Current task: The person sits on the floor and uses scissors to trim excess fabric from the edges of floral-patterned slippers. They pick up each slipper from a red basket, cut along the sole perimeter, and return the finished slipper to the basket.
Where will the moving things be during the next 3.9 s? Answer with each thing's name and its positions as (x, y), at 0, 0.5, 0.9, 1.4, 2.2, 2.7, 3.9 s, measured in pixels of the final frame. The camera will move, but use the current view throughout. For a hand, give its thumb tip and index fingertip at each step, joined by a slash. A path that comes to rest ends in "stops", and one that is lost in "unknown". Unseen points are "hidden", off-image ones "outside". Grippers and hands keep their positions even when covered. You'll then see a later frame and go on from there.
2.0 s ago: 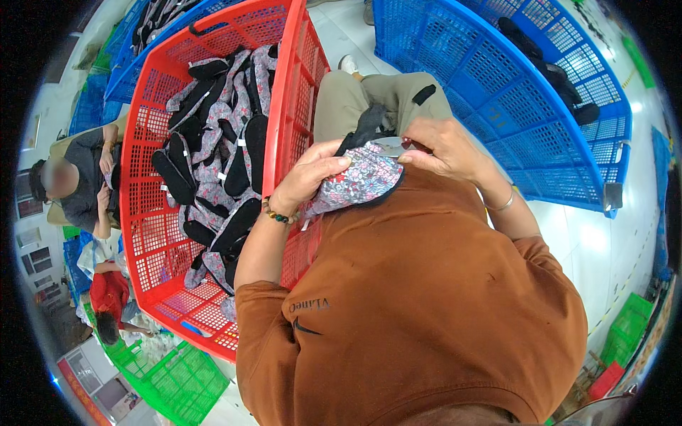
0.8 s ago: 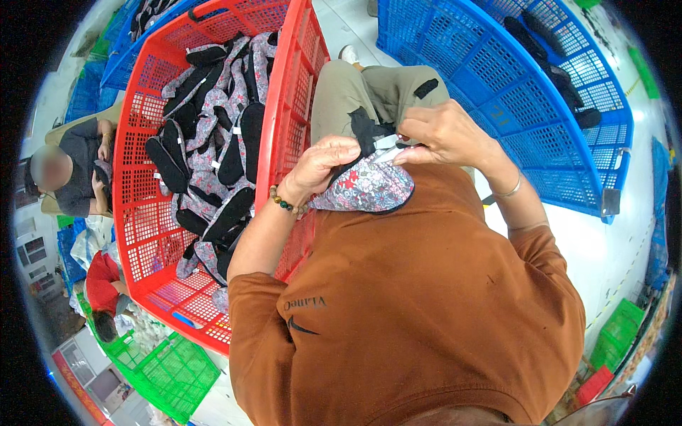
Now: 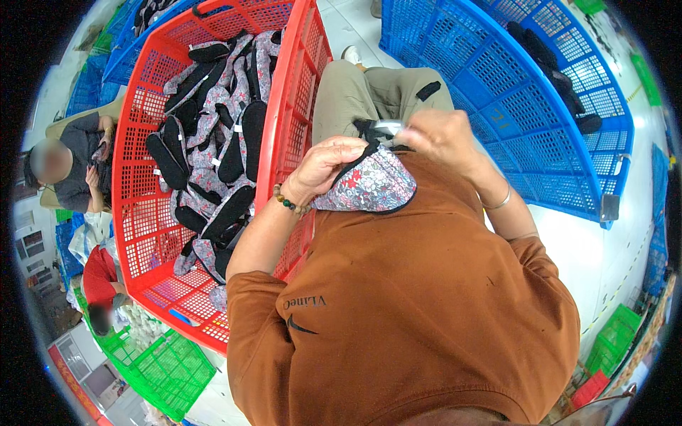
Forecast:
small red-handled scissors: (392, 131) (401, 109) (396, 124) (417, 54) (343, 88) (339, 107) (321, 76)
floral slipper with black sole: (367, 183) (372, 173) (361, 150) (359, 116) (309, 139) stops
left hand: (355, 151)/(374, 154) (369, 178)/(375, 164) (363, 154)/(362, 143) (337, 128)/(326, 100) (292, 113)/(292, 97) (290, 105)/(290, 98) (300, 116)/(307, 102)
right hand: (397, 138)/(417, 132) (389, 112)/(396, 105) (377, 151)/(379, 105) (393, 82)/(389, 51) (328, 104)/(318, 87) (336, 115)/(342, 88) (319, 100)/(318, 97)

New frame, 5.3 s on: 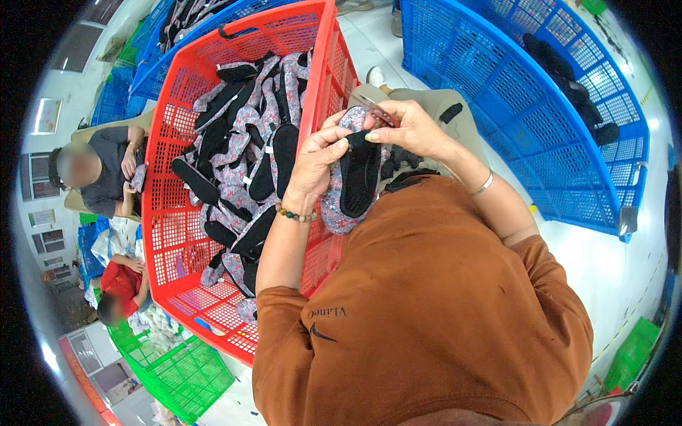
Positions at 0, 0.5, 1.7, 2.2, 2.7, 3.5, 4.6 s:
small red-handled scissors: (375, 111) (388, 143) (381, 138) (385, 132) (388, 115) (394, 133) (394, 145)
floral slipper with black sole: (353, 173) (358, 169) (354, 170) (355, 170) (364, 166) (368, 173) (369, 176)
left hand: (349, 145)/(356, 137) (350, 138)/(358, 134) (357, 146)/(358, 133) (361, 147)/(363, 136) (359, 153)/(362, 141) (369, 154)/(377, 144) (374, 155)/(380, 147)
right hand: (370, 136)/(369, 129) (390, 160)/(401, 147) (384, 153)/(404, 146) (378, 147)/(392, 123) (390, 132)/(393, 122) (400, 143)/(416, 125) (402, 154)/(418, 136)

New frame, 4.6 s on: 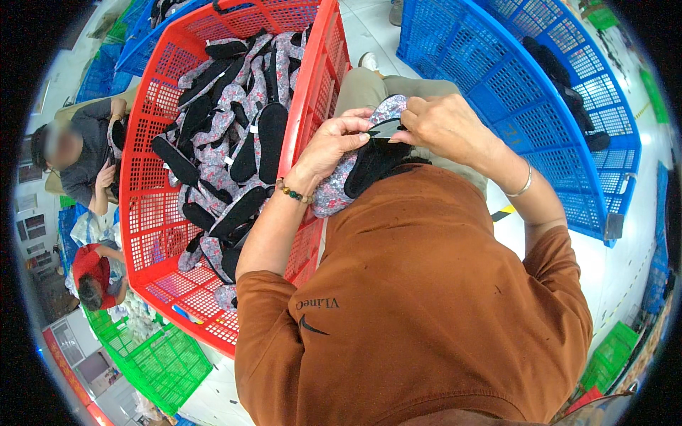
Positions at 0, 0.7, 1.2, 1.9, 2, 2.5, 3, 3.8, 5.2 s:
small red-handled scissors: (392, 129) (388, 130) (398, 151) (411, 184) (371, 220) (473, 69) (447, 86) (449, 110) (477, 65)
floral slipper with black sole: (362, 160) (361, 161) (364, 160) (381, 110) (362, 126) (371, 120) (363, 131) (363, 135) (376, 146)
left hand: (369, 139)/(375, 130) (369, 142)/(378, 131) (368, 142)/(374, 132) (343, 99)/(366, 95) (367, 127)/(374, 109) (355, 161)/(365, 118) (361, 149)/(361, 121) (359, 157)/(363, 121) (364, 173)/(369, 138)
right hand: (401, 139)/(419, 122) (400, 140)/(416, 130) (421, 91)/(429, 89) (410, 154)/(395, 143) (381, 197)/(362, 190) (453, 71)/(453, 73) (439, 98)/(435, 106) (444, 121)/(461, 124) (462, 72)/(460, 76)

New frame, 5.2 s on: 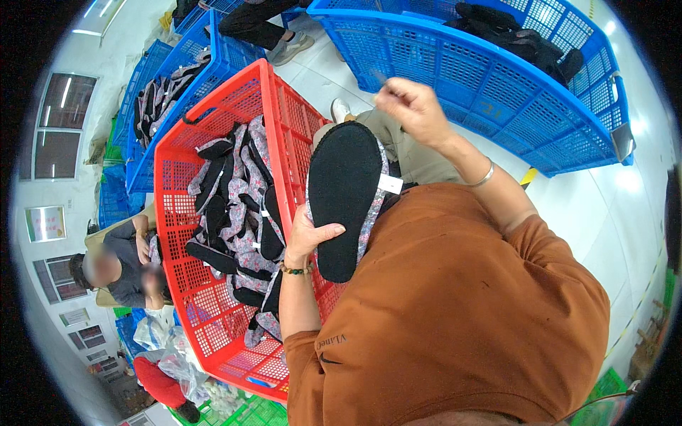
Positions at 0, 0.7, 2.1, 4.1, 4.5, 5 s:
small red-handled scissors: (388, 86) (396, 106) (348, 139) (388, 127) (374, 128) (367, 143)
floral slipper with black sole: (346, 200) (353, 192) (363, 187) hidden hidden hidden
floral slipper with black sole: (273, 290) (273, 290) (273, 290) (273, 290) (275, 297) (191, 287)
left hand: (345, 228)/(340, 196) (354, 212)/(348, 195) (312, 207)/(313, 204) (266, 256)/(266, 259) (295, 269)/(293, 266) (208, 249)/(203, 242)
right hand: (377, 103)/(381, 105) (384, 121)/(382, 101) (347, 167)/(341, 136) (385, 140)/(393, 140) (376, 140)/(384, 141) (368, 159)/(366, 152)

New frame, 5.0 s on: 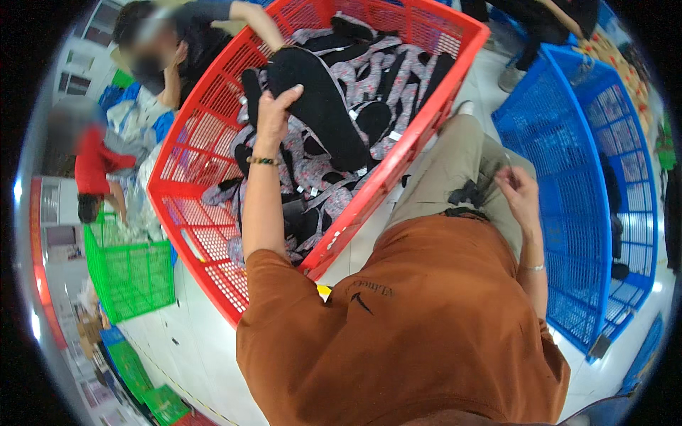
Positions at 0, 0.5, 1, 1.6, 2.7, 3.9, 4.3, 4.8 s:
small red-handled scissors: (510, 171) (516, 155) (532, 159) (535, 170) (495, 214) (486, 212) (480, 203) (479, 206)
floral slipper with black sole: (318, 106) (534, 160) (555, 166) (553, 188) (504, 242) (518, 229) (511, 229) (503, 231)
left hand: (298, 91)/(296, 81) (480, 101)/(485, 95) (496, 169)/(495, 153) (502, 159)/(503, 159) (460, 229)/(474, 204) (456, 197)/(465, 196) (457, 200)/(467, 199) (456, 205)/(467, 204)
right hand: (499, 181)/(502, 175) (483, 165)/(482, 144) (521, 144)/(505, 136) (522, 164)/(511, 169) (494, 227)/(497, 217) (484, 223)/(491, 217) (475, 216)/(484, 207) (476, 221)/(491, 214)

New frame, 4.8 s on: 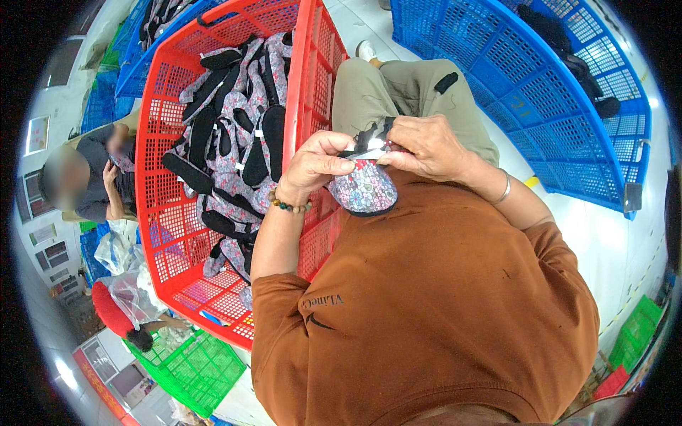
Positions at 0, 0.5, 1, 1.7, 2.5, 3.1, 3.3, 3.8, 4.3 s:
small red-handled scissors: (378, 149) (407, 100) (409, 146) (414, 123) (421, 107) (407, 124) (401, 130) (390, 143) (397, 97)
floral slipper with black sole: (361, 183) (366, 178) (380, 173) (381, 170) (379, 166) (367, 137) (366, 112) (335, 103) (349, 123)
left hand: (349, 166)/(366, 155) (361, 163)/(373, 158) (373, 168)/(381, 154) (377, 165)/(384, 151) (379, 166)/(383, 151) (377, 171)/(371, 167) (372, 176)/(375, 168) (344, 117)/(331, 97) (337, 134)/(345, 102)
right hand: (383, 166)/(400, 147) (405, 120)/(419, 112) (419, 159)/(435, 136) (419, 143)/(441, 129) (423, 120)/(435, 118) (402, 125)/(393, 137) (405, 138)/(381, 113) (385, 181)/(371, 122) (396, 114)/(405, 100)

